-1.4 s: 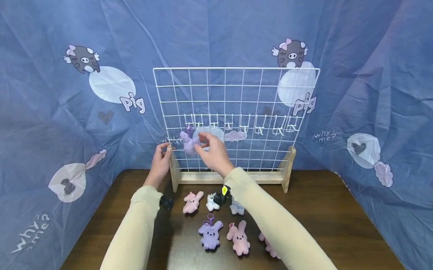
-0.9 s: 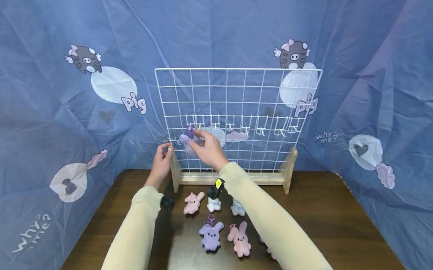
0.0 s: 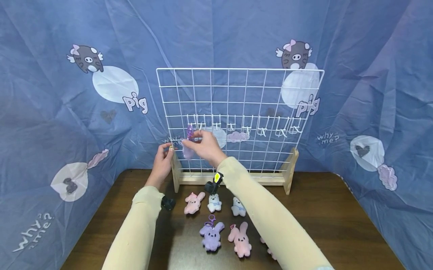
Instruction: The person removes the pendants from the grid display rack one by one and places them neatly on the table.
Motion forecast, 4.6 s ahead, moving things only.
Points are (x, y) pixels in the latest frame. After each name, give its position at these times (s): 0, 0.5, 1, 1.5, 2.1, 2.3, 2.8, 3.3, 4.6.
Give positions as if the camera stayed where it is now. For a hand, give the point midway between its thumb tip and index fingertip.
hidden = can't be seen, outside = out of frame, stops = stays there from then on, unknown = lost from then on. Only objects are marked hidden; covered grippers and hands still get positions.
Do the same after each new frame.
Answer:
purple plush keychain pendant: (189, 148) (189, 149) (187, 152) (185, 155) (191, 168) (192, 176) (192, 190) (189, 206) (180, 243)
right hand: (185, 139) (186, 139) (189, 139) (188, 140) (193, 155) (194, 164) (193, 178) (190, 193) (182, 226)

